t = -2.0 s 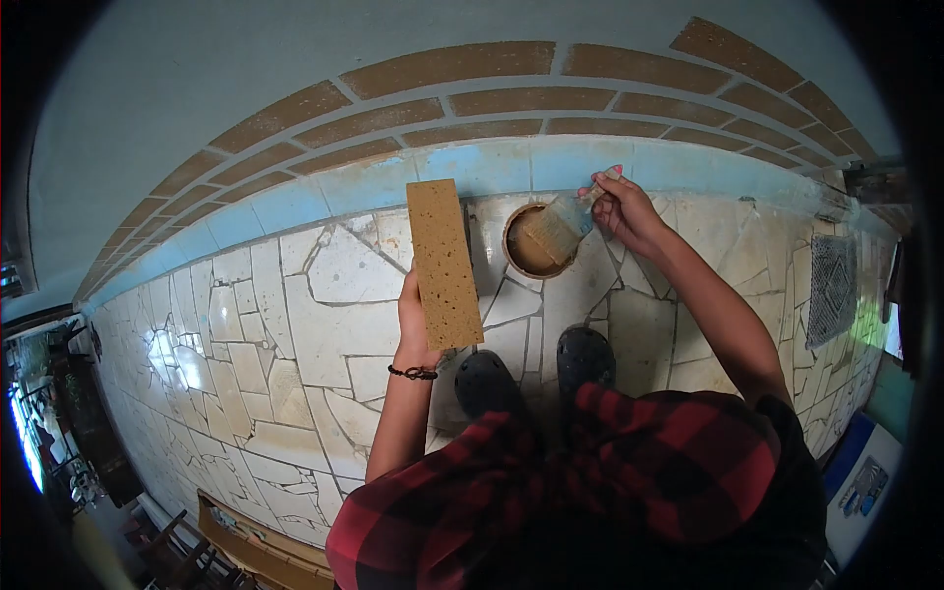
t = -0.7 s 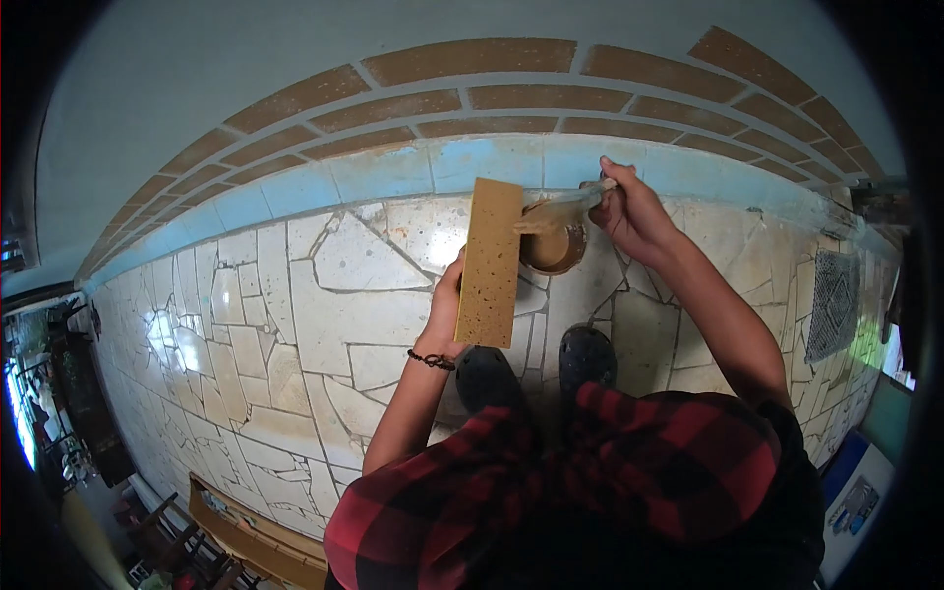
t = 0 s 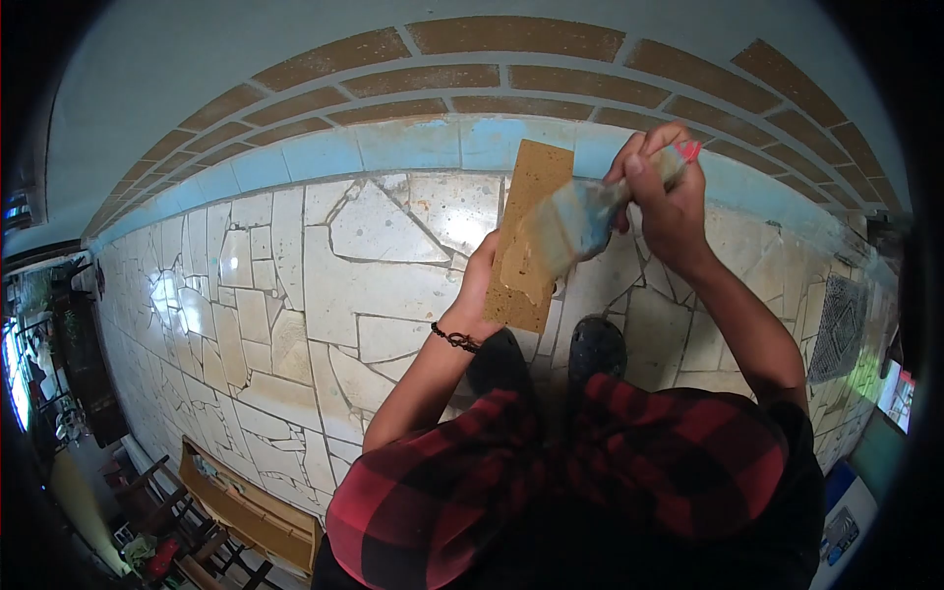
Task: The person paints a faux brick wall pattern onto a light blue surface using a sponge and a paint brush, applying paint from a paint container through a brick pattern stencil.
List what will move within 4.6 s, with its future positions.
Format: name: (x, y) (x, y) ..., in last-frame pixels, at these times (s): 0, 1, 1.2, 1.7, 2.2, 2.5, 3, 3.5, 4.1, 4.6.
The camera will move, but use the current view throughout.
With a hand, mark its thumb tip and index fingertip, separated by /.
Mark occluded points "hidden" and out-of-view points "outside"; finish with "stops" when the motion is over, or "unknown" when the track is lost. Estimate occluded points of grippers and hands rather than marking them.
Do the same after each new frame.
yellow sponge block with black backing: (528, 233) (533, 237) (531, 229) (534, 232) (530, 245) (520, 251) (513, 239) (517, 240) (513, 243) (506, 232)
paintbrush with red-tipped handle: (590, 211) (599, 209) (586, 258) (577, 256) (598, 225) (614, 140) (549, 245) (548, 265) (557, 243) (537, 310)
left hand: (498, 225)/(539, 220) (503, 224)/(543, 224) (502, 226)/(545, 218) (506, 222)/(544, 217) (498, 233)/(538, 229) (488, 236)/(527, 233) (483, 227)/(518, 215) (483, 233)/(520, 220) (483, 233)/(522, 226) (471, 222)/(506, 212)
right hand: (631, 153)/(645, 147) (634, 166)/(657, 160) (627, 221)/(652, 206) (609, 219)/(632, 209) (635, 170)/(652, 164) (641, 130)/(651, 106) (581, 308)/(579, 296) (579, 330)/(580, 313) (591, 320)/(588, 302) (573, 341)/(569, 305)

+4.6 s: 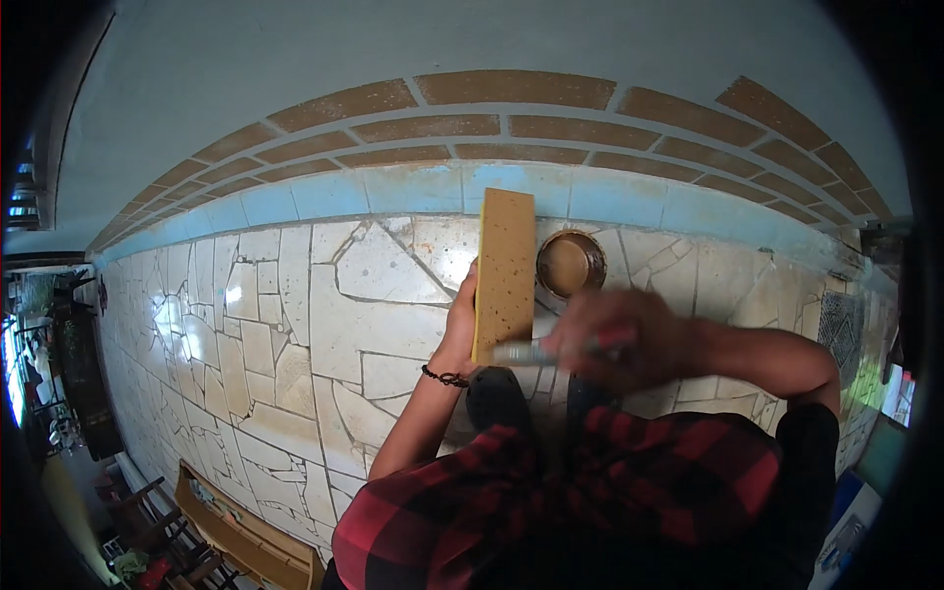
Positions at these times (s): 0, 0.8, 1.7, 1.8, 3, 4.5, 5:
yellow sponge block with black backing: (506, 276) (503, 272) (509, 281) (510, 283) (486, 267) (440, 266) (445, 268)
paintbrush with red-tipped handle: (534, 351) (516, 357) (546, 266) (565, 170) (560, 271) (584, 242) (579, 264)
left hand: (473, 267)/(506, 257) (476, 268)/(506, 266) (477, 267)/(510, 256) (475, 268)/(510, 264) (462, 266)/(496, 253) (414, 271)/(447, 254) (409, 268)/(442, 250)
right hand: (567, 378)/(563, 345) (548, 378)/(554, 355) (551, 235)/(557, 213) (571, 159)/(578, 142) (591, 221)/(602, 207) (640, 223)/(634, 220) (638, 248)/(653, 234)

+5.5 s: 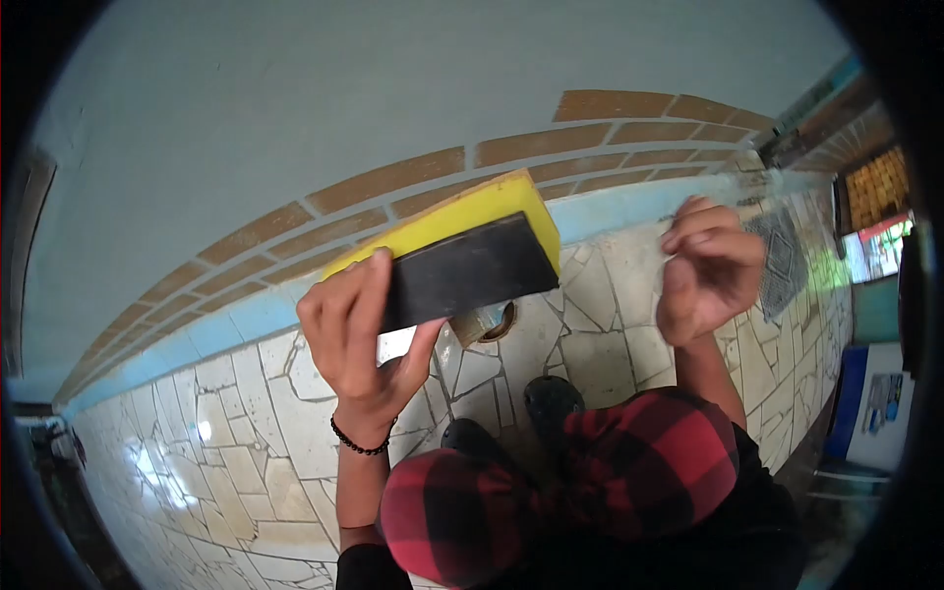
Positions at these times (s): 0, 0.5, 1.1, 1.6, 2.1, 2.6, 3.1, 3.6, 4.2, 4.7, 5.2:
yellow sponge block with black backing: (443, 251) (478, 206) (517, 163) (491, 159) (494, 149) (498, 147) (492, 148) (491, 148) (494, 145) (491, 145) (517, 132)
left hand: (437, 312)/(383, 252) (479, 244)/(502, 215) (503, 328)/(496, 312) (387, 205)/(407, 216) (392, 183)/(400, 186) (404, 179)/(401, 185) (402, 181)/(398, 188) (399, 182)/(397, 188) (404, 177)/(401, 184) (392, 181)/(397, 180) unknown
right hand: (657, 254)/(689, 227) (569, 223)/(559, 240) (565, 171)/(574, 184) (538, 160)/(554, 177) (545, 144)/(555, 166) (547, 142)/(553, 164) (540, 145)/(547, 166) stops

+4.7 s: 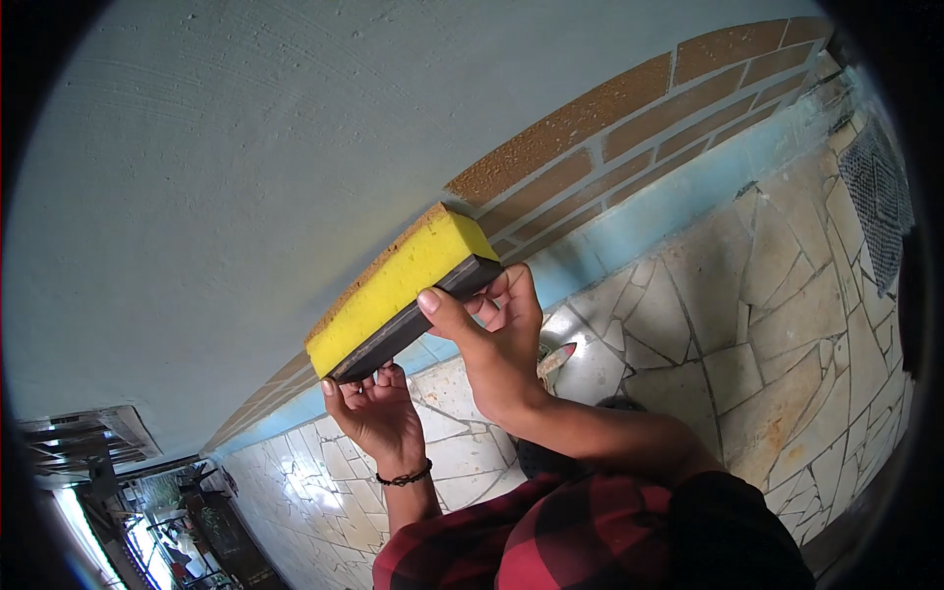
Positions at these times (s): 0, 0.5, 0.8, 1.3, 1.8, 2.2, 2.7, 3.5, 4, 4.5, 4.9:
yellow sponge block with black backing: (403, 292) (402, 291) (401, 291) (403, 290) (401, 288) (395, 289) (382, 298) (378, 302) stops
right hand: (427, 296)/(475, 287) (426, 296)/(472, 287) (426, 294)/(475, 287) (427, 291)/(475, 285) (430, 284)/(475, 283) (432, 280)/(471, 277) (432, 283)/(474, 280) (453, 273)/(448, 257) stops

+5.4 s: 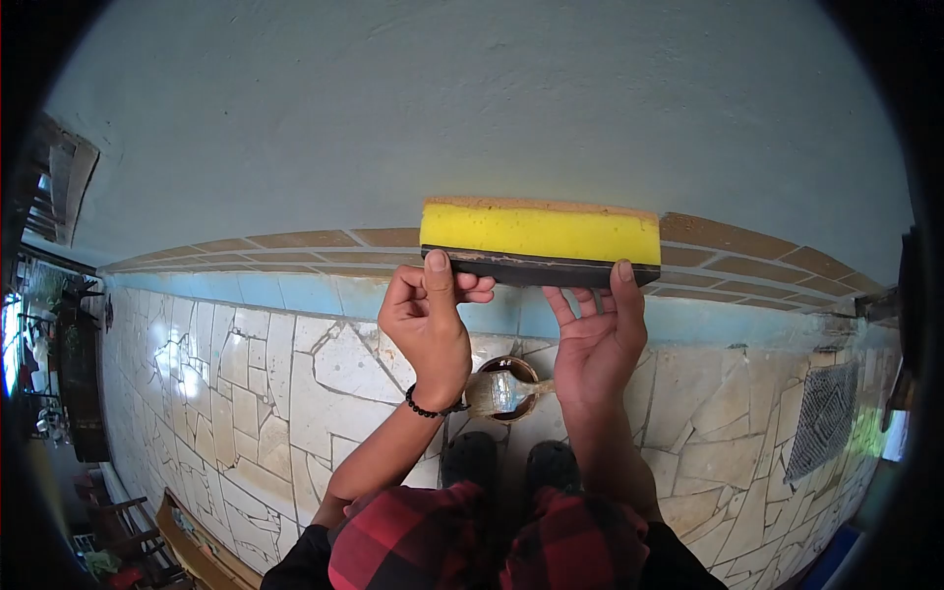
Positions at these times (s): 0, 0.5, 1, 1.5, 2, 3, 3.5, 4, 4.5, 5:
yellow sponge block with black backing: (540, 239) (541, 238) (540, 239) (543, 237) (547, 236) (576, 241) (569, 236) stops
left hand: (434, 254)/(447, 281) (510, 276)/(485, 287) (517, 275)/(502, 293) (516, 270)/(506, 288) (516, 274)/(475, 302) (521, 271)/(492, 305) (522, 271)/(496, 305) (523, 271)/(497, 306) (523, 272)/(496, 311) (535, 276)/(497, 298)
right hand: (620, 266)/(617, 272) (623, 263)/(618, 274) (585, 336)/(608, 329) (583, 352)/(595, 351) (584, 336)/(591, 332) (658, 295)/(689, 271) (652, 288)/(667, 266) (649, 286)/(664, 262) (649, 286)/(665, 262) (650, 275)/(669, 264)

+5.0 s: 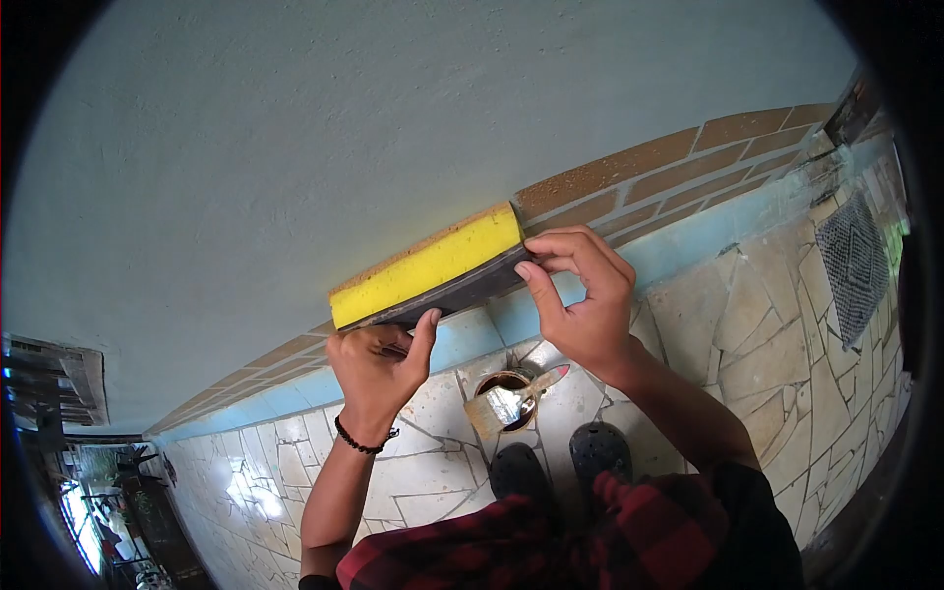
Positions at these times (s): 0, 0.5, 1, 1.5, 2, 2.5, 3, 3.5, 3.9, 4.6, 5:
left hand: (432, 314)/(415, 344) (432, 311)/(414, 350) (428, 311)/(412, 350) (429, 309)/(411, 348) (429, 304)/(411, 336) (426, 301)/(408, 330) (425, 287)/(404, 323) (424, 298)/(406, 333) (427, 309)/(408, 342) (421, 298)/(395, 335) (422, 300)/(392, 337)
right hand: (527, 262)/(534, 244) (522, 269)/(531, 267) (491, 288)/(523, 265) (488, 284)/(522, 267) (485, 279)/(519, 265) (484, 272)/(516, 257) (482, 262)/(515, 249) (487, 271)/(515, 259) (487, 283)/(519, 270) (482, 276)/(512, 261) (482, 278)/(512, 263)

